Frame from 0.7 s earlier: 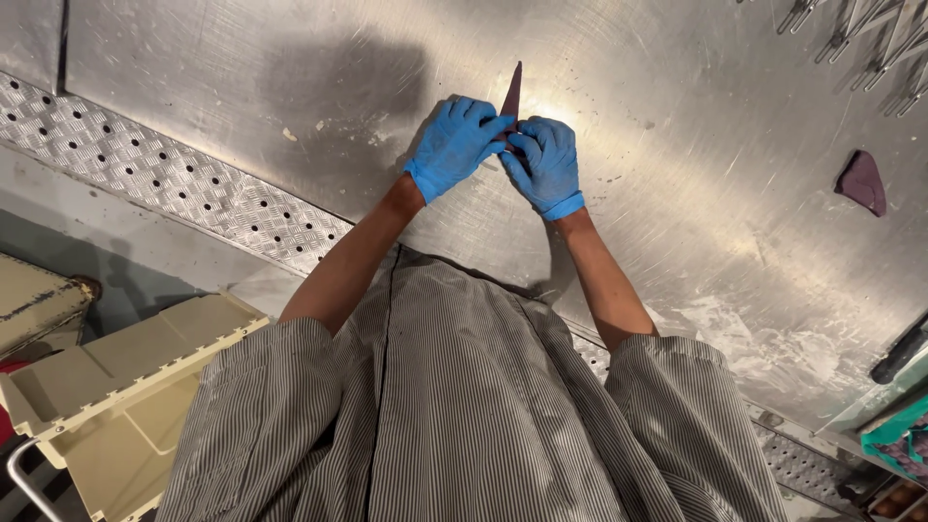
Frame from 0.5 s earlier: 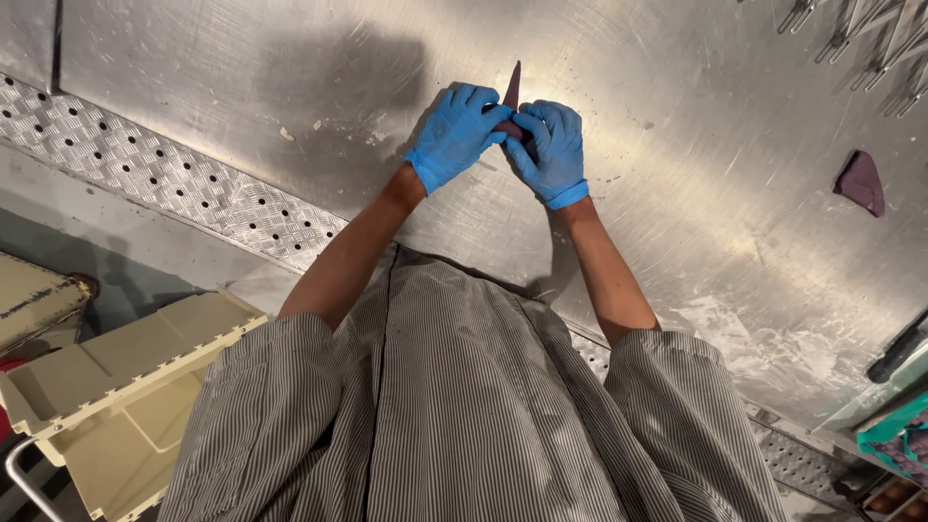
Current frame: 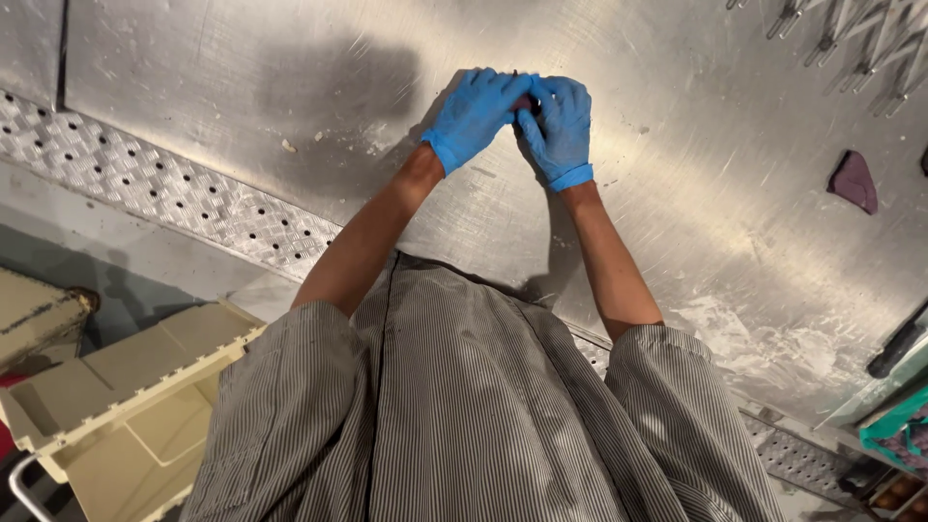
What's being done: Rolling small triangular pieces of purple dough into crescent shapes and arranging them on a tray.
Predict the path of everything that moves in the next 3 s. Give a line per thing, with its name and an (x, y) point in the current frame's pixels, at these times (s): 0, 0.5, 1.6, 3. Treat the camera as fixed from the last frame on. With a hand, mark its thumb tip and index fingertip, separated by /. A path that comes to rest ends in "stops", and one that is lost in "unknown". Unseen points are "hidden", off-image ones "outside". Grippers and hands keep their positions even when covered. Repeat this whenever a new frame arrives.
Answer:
purple dough piece: (522, 104) (522, 92) (749, 223) hidden
left hand: (521, 110)/(532, 85) (505, 87)/(521, 92) (750, 208)/(759, 213) (816, 170)/(817, 165)
right hand: (522, 108)/(531, 81) (531, 102)/(548, 65) (761, 231)/(772, 207) outside

